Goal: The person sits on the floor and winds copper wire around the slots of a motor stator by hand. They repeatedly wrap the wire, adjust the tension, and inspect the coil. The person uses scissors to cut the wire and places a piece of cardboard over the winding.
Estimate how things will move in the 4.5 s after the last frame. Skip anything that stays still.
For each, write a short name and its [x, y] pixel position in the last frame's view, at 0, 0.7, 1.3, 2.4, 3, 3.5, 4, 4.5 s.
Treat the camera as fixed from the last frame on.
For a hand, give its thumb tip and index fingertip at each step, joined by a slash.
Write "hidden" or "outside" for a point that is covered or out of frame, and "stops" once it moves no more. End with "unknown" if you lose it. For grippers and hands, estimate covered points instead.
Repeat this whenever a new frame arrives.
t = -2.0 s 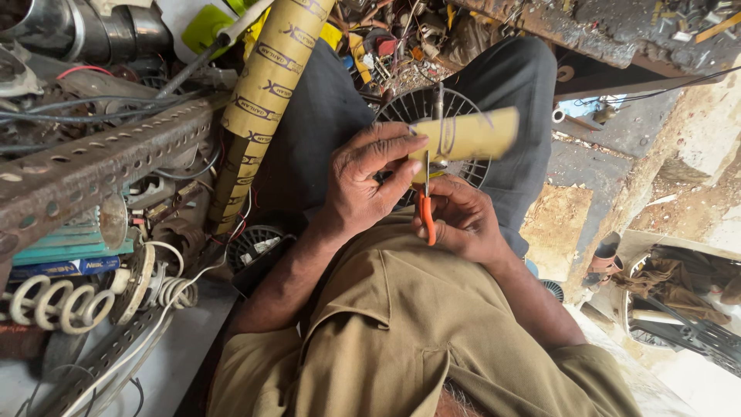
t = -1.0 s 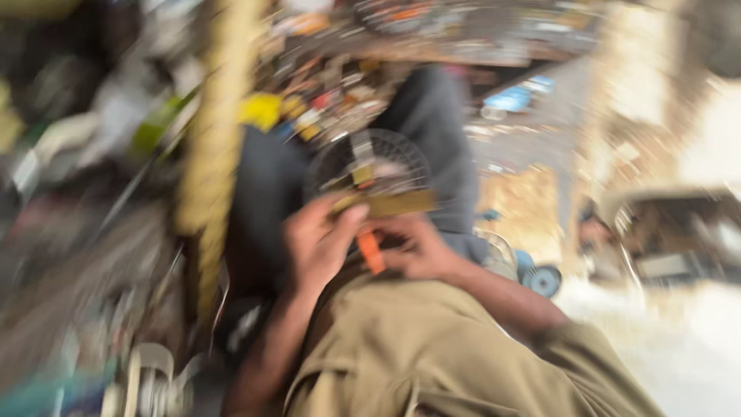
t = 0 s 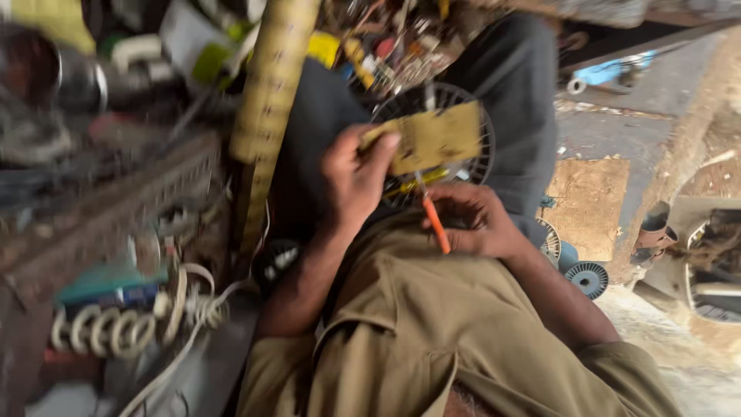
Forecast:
orange-handled scissors: [427, 205] [435, 205] [432, 208] [430, 207] [449, 215] [471, 207] [477, 208] [483, 210]
yellow insulation paper sheet: [431, 139] [448, 141] [452, 152] [451, 163] [389, 158] [415, 206] [449, 198] [452, 193]
narrow yellow paper strip: hidden hidden hidden hidden [366, 216] [337, 191] [338, 189] [364, 202]
left hand: [386, 138]/[379, 133] [410, 140]/[406, 140] [419, 157]/[412, 151] [424, 174]/[425, 165] [384, 170]/[378, 162] [418, 214]/[407, 202] [423, 242]/[426, 197] [358, 184]/[359, 176]
right hand: [435, 239]/[422, 197] [441, 236]/[428, 193] [437, 240]/[427, 198] [432, 234]/[423, 193] [456, 231]/[448, 199] [454, 237]/[468, 185] [476, 196]/[478, 163] [458, 199]/[472, 177]

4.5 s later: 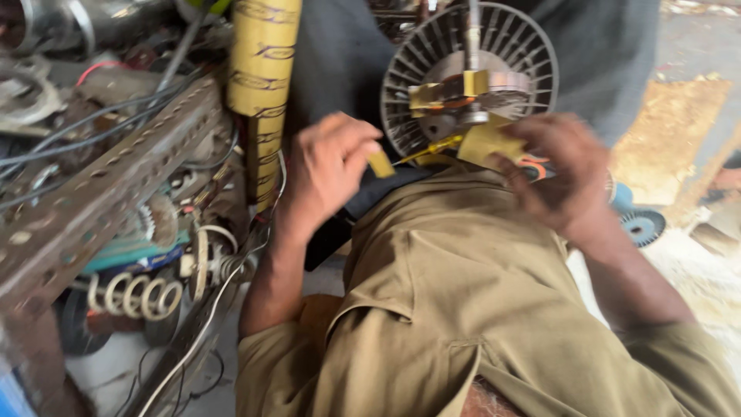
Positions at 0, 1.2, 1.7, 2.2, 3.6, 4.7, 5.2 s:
narrow yellow paper strip: [380, 162] [471, 89] [475, 87] [475, 73] [471, 55] hidden hidden
motor stator with shaft: [472, 90] [472, 90] [472, 90] [474, 71] [477, 52] [478, 77] [482, 71]
left hand: [373, 141]/[373, 132] [474, 115]/[460, 82] [465, 100]/[470, 76] [453, 87]/[460, 21] [456, 53]/[452, 13] [487, 86]/[480, 76] [492, 90]/[464, 90]
right hand: [493, 156]/[511, 128] [478, 110]/[490, 83] [473, 105]/[498, 68] [473, 101]/[491, 32] [484, 78]/[490, 43] [477, 101]/[485, 58] [481, 100]/[482, 60]

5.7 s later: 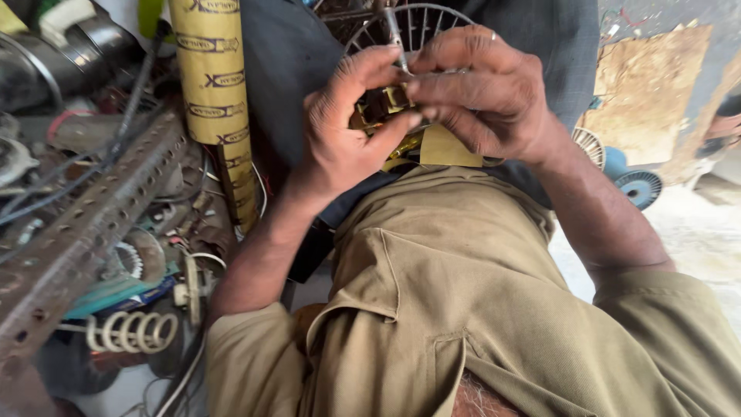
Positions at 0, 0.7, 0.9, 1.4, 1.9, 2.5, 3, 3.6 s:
narrow yellow paper strip: [401, 96] [397, 102] [396, 103] [401, 103] [406, 104] [421, 96] [410, 89] [412, 80]
left hand: [420, 111]/[393, 45] [420, 121]/[395, 87] [417, 116]/[383, 66] [419, 113]/[406, 98] [422, 118]/[396, 106] [421, 110]/[418, 95] [411, 109]/[403, 92] [404, 160]/[396, 139]
right hand: [421, 110]/[419, 83] [435, 110]/[442, 64] [429, 120]/[428, 79] [419, 118]/[423, 75] [425, 112]/[422, 84] [430, 103]/[433, 78] [444, 101]/[453, 72] [471, 131]/[480, 109]

